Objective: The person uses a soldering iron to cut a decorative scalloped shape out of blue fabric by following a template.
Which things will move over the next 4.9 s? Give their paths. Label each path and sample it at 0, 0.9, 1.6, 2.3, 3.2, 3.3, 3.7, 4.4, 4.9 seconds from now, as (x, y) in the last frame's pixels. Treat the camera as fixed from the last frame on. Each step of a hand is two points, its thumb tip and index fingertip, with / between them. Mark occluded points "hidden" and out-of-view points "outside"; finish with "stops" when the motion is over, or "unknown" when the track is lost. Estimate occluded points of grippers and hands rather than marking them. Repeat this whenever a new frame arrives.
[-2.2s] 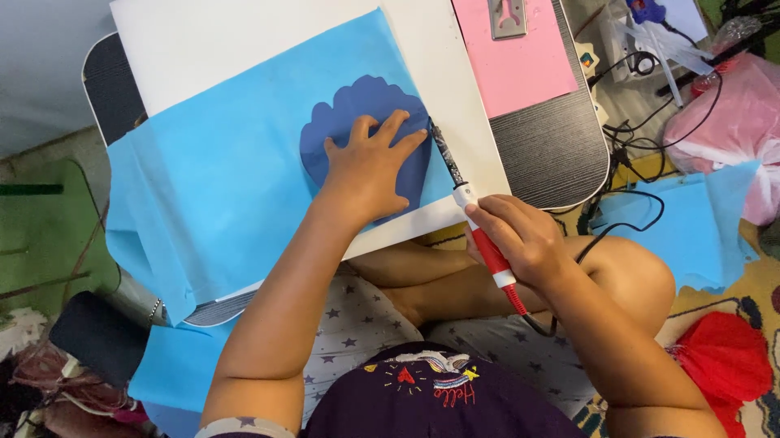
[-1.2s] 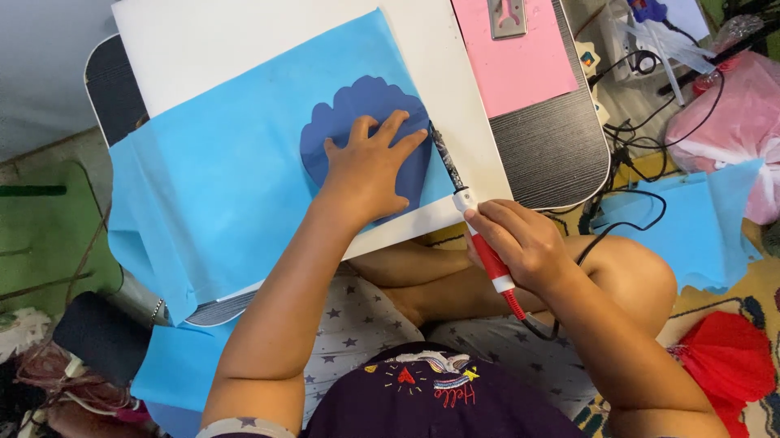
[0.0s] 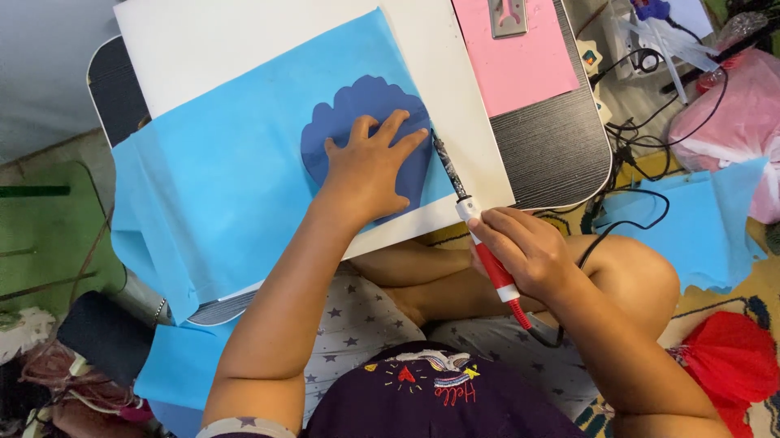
red and white soldering iron: (475, 225) (476, 232) (483, 219) (473, 210) (462, 210) (461, 212) (461, 208) stops
right hand: (472, 245)/(472, 224) (475, 250)/(472, 233) (475, 241)/(475, 220) (469, 229)/(472, 208) (461, 230)/(459, 210) (459, 232)/(458, 211) (457, 228)/(459, 208) stops

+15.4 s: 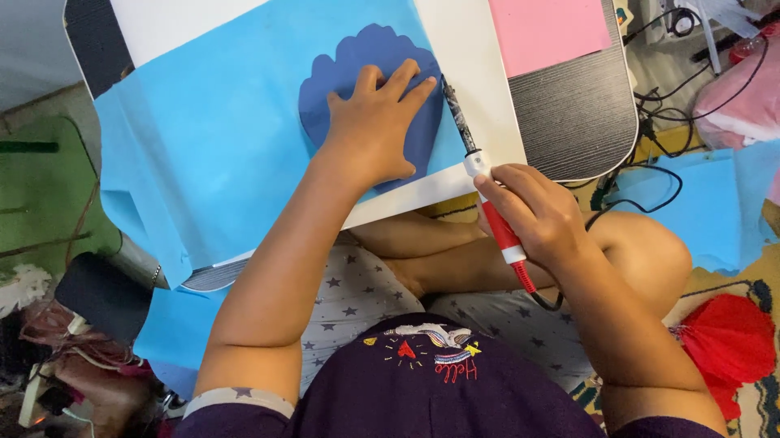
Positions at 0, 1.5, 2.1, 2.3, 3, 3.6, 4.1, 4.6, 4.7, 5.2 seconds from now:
red and white soldering iron: (483, 180) (482, 190) (481, 190) (479, 192) (477, 196) (477, 200) (478, 188) (478, 188) (479, 190) (475, 196)
left hand: (401, 169)/(426, 80) (402, 169)/(428, 81) (402, 170)/(427, 81) (401, 169)/(427, 82) (402, 168)/(430, 93) stops
right hand: (477, 207)/(481, 179) (480, 211)/(479, 187) (477, 210)/(478, 187) (477, 213)/(477, 190) (476, 216)/(476, 193) (479, 217)/(476, 197) (478, 208)/(476, 184) (477, 208)/(476, 185) (477, 211)/(476, 188) (476, 216)/(473, 192)

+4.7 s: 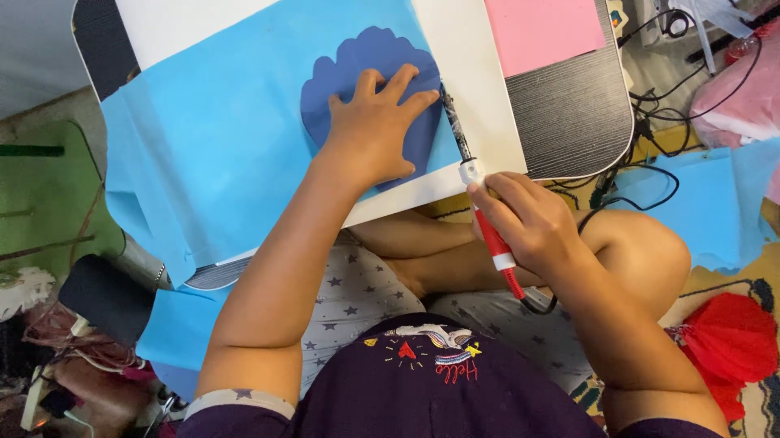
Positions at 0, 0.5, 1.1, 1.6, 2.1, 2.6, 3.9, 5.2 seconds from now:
red and white soldering iron: (477, 187) (473, 194) (474, 190) (479, 184) (486, 180) (479, 186) (491, 196) (477, 198)
right hand: (475, 208)/(473, 186) (474, 213)/(471, 190) (473, 210)/(473, 187) (476, 203)/(479, 181) (481, 202)/(484, 178) (476, 207)/(477, 183) (486, 216)/(492, 192) (476, 219)/(477, 195)

